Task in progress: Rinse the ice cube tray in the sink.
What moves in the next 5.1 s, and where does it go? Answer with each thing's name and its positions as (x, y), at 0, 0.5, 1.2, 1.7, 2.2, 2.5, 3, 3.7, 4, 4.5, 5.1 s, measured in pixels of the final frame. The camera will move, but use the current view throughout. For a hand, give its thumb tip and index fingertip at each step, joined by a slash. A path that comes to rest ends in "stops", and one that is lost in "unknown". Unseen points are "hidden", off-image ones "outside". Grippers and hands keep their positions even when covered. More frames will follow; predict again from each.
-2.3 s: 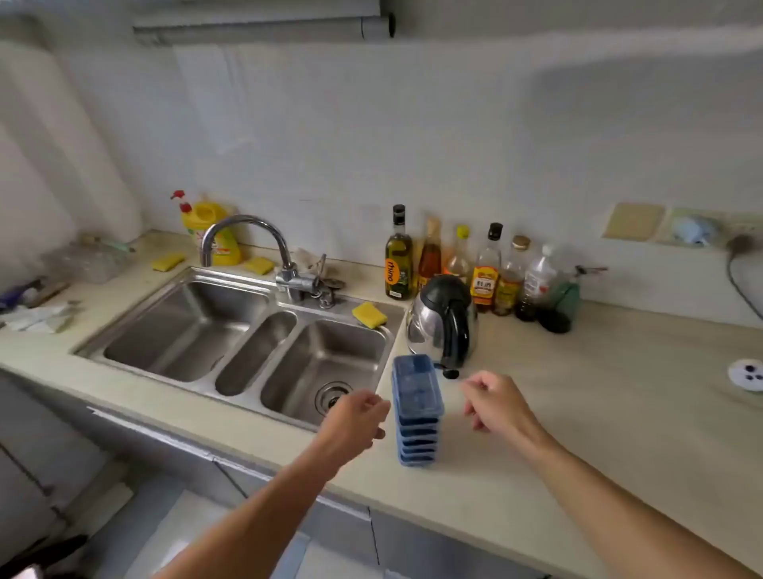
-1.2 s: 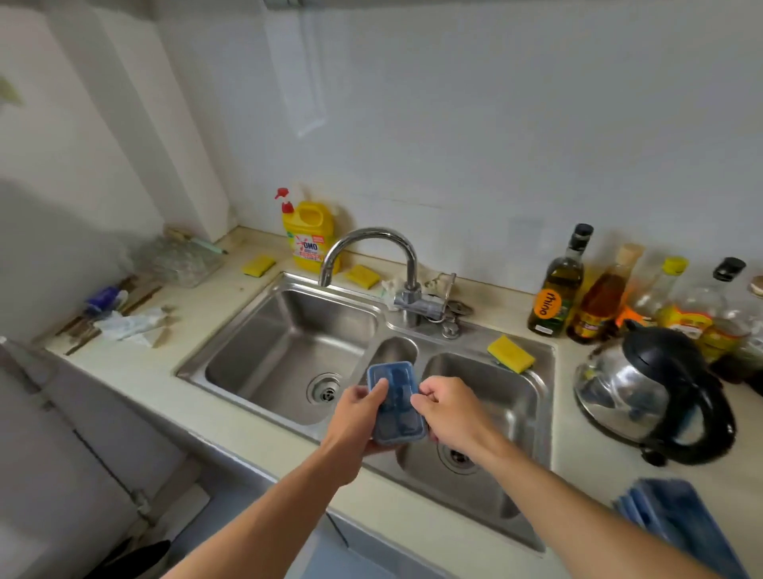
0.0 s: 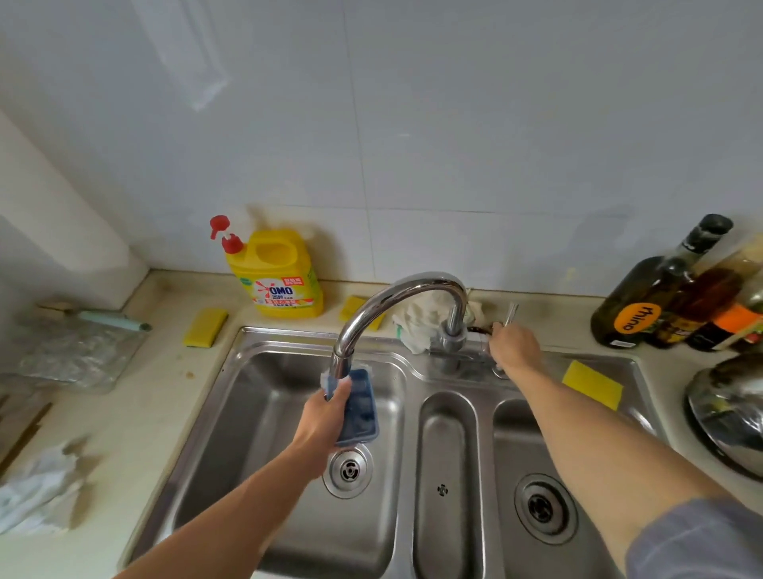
blue ice cube tray: (355, 408) (352, 401) (349, 409) (355, 400) (358, 398) (360, 399) (329, 389) (350, 407) (351, 420) (339, 414) (345, 393)
clear plastic tray lid: (355, 404) (353, 396) (348, 406) (354, 396) (358, 395) (359, 398) (409, 440) outside outside outside hidden
left hand: (350, 380)/(354, 391) (346, 375)/(350, 384) (334, 365)/(359, 387) (360, 372)/(364, 395) (364, 371)/(366, 391) (371, 359)/(373, 384) (331, 352)/(335, 387) (343, 369)/(353, 387) (341, 378)/(356, 399) (336, 385)/(346, 395) (333, 396)/(350, 387)
right hand: (498, 325)/(500, 343) (355, 408)/(371, 388) (337, 412)/(339, 401) (341, 398)/(359, 390) (340, 402)/(366, 389) (344, 402)/(368, 393) (406, 458)/(424, 437) outside/(493, 542) outside/(488, 542) (389, 458)/(416, 424) (354, 389)/(363, 391)

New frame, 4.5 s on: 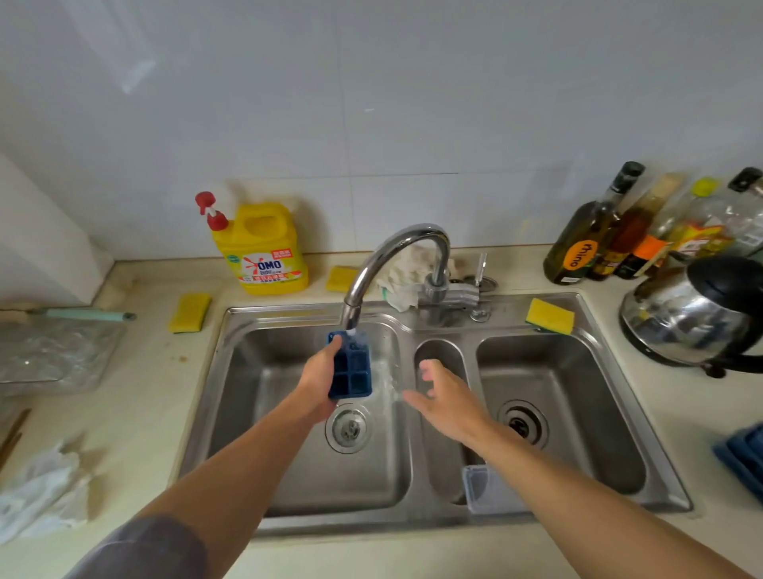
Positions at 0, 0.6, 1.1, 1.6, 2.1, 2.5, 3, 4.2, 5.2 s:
blue ice cube tray: (351, 365) (354, 347) (356, 343) (335, 338) (341, 342) (341, 342) (359, 349) (348, 346) (370, 335)
left hand: (344, 340)/(352, 349) (340, 353)/(353, 343) (338, 348)/(349, 356) (331, 351)/(341, 344) (328, 346)/(331, 334) (330, 349)/(337, 331) (352, 336)/(351, 324) (322, 345)/(335, 349) (350, 338)/(359, 343)
right hand: (403, 390)/(420, 362) (362, 340)/(369, 342) (370, 354)/(359, 351) (343, 356)/(348, 349) (355, 356)/(346, 364) (356, 355)/(351, 344) (357, 342)/(360, 339) (372, 345)/(364, 327) (392, 335)/(382, 312)

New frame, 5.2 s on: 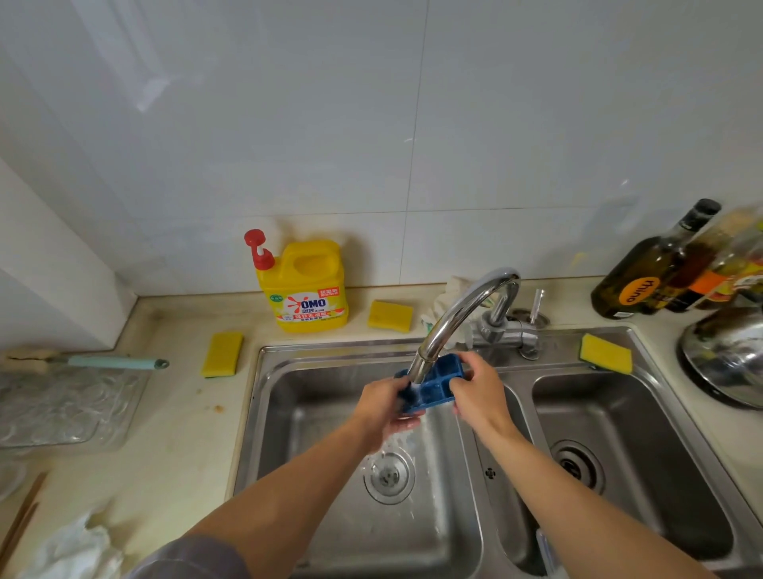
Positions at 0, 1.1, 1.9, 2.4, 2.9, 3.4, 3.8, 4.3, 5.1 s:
blue ice cube tray: (432, 384) (401, 394) (424, 395) (431, 395) (419, 396) (431, 393) (430, 383) (394, 389) (430, 394)
left hand: (408, 387)/(417, 391) (400, 408)/(403, 398) (420, 391)/(419, 383) (414, 411)/(417, 403) (397, 387)/(411, 372) (400, 378)/(420, 392) (387, 361)/(412, 373) (357, 347)/(371, 363) (392, 355)/(410, 376)
right hand: (459, 385)/(446, 359) (421, 396)/(420, 397) (416, 394)/(418, 388) (435, 398)/(435, 378) (430, 363)/(432, 374) (461, 357)/(446, 381) (464, 354)/(446, 375) (414, 379)/(399, 394) (455, 375)/(440, 393)

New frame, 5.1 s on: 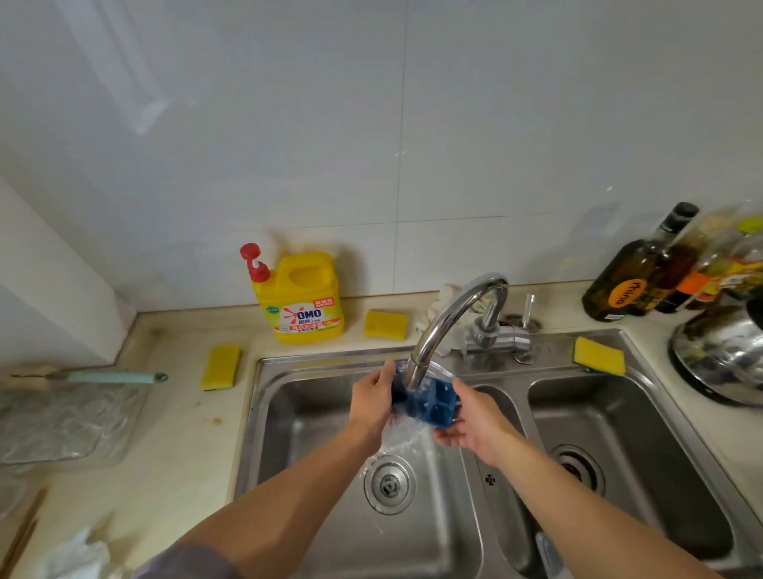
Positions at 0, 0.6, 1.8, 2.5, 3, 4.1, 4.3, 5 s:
blue ice cube tray: (426, 400) (402, 404) (519, 379) (684, 487) (753, 510) (746, 480) outside outside
left hand: (387, 362)/(405, 382) (367, 373)/(389, 385) (422, 449)/(415, 472) (556, 476)/(557, 491) (638, 486)/(629, 473) (690, 431)/(712, 434) (742, 460)/(750, 461) outside
right hand: (450, 380)/(436, 398) (427, 388)/(417, 406) (520, 401)/(533, 382) (684, 493)/(684, 473) (756, 516)/(748, 503) outside outside outside

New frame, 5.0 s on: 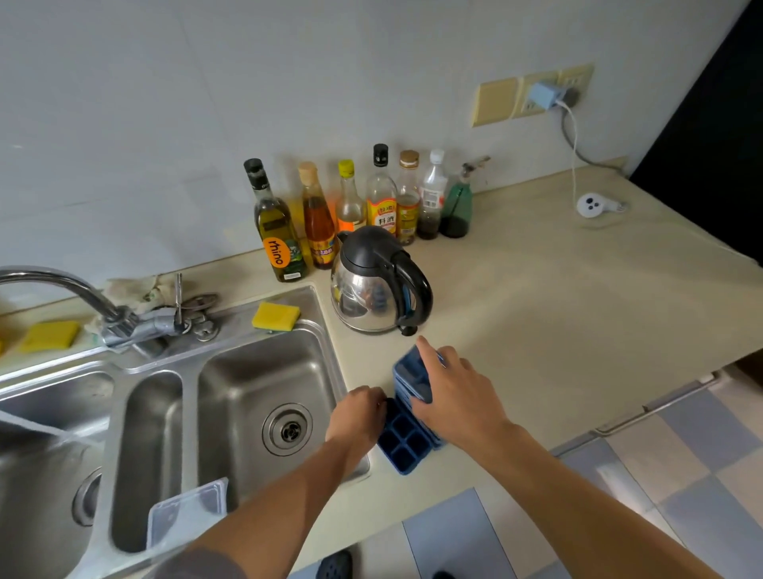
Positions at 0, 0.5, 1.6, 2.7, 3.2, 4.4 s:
blue ice cube tray: (404, 438) (392, 429) (367, 421) stops
blue ice cube tray: (418, 376) (425, 365) (39, 434) outside outside outside
clear plastic tray lid: (421, 369) (427, 358) (25, 429) outside outside (90, 535)
left hand: (379, 397)/(380, 407) (378, 387)/(376, 383) (18, 410)/(88, 411) outside/(26, 421) outside/(21, 427) outside/(13, 414)
right hand: (413, 394)/(421, 332) (415, 377)/(429, 321) (8, 446)/(80, 390) outside (28, 456)/(85, 409) (161, 489)/(148, 433)

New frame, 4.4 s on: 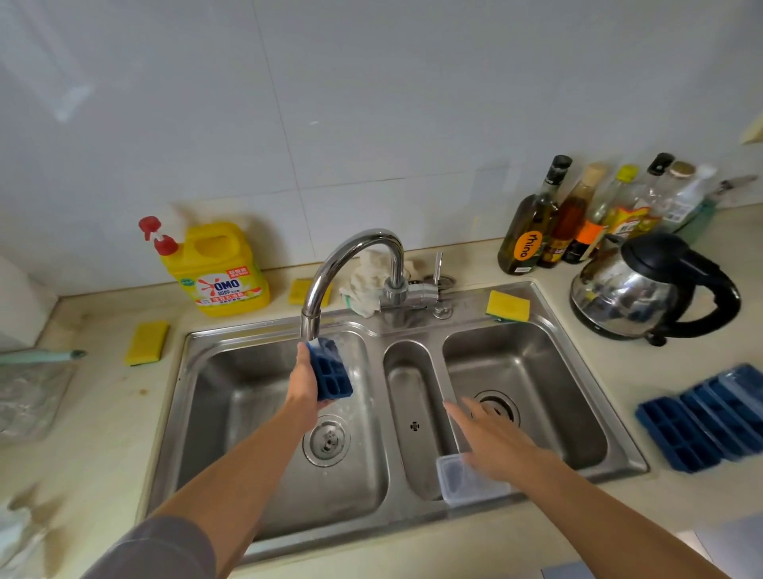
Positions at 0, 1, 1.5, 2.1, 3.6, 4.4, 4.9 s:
blue ice cube tray: (329, 369) (333, 358) (317, 355) (319, 356) (324, 354) (337, 340) (330, 330)
clear plastic tray lid: (472, 476) (419, 447) stops
left hand: (305, 344)/(322, 357) (311, 360)/(326, 358) (294, 366)/(296, 355) (321, 372)/(315, 358) (306, 356)/(314, 346) (319, 356)/(320, 356) (307, 335)/(310, 344)
right hand: (468, 448)/(445, 395) (350, 347)/(350, 341) (333, 370)/(326, 363) (323, 361)/(331, 354) (335, 349)/(335, 337) (351, 340)/(351, 319) (344, 333)/(347, 314)

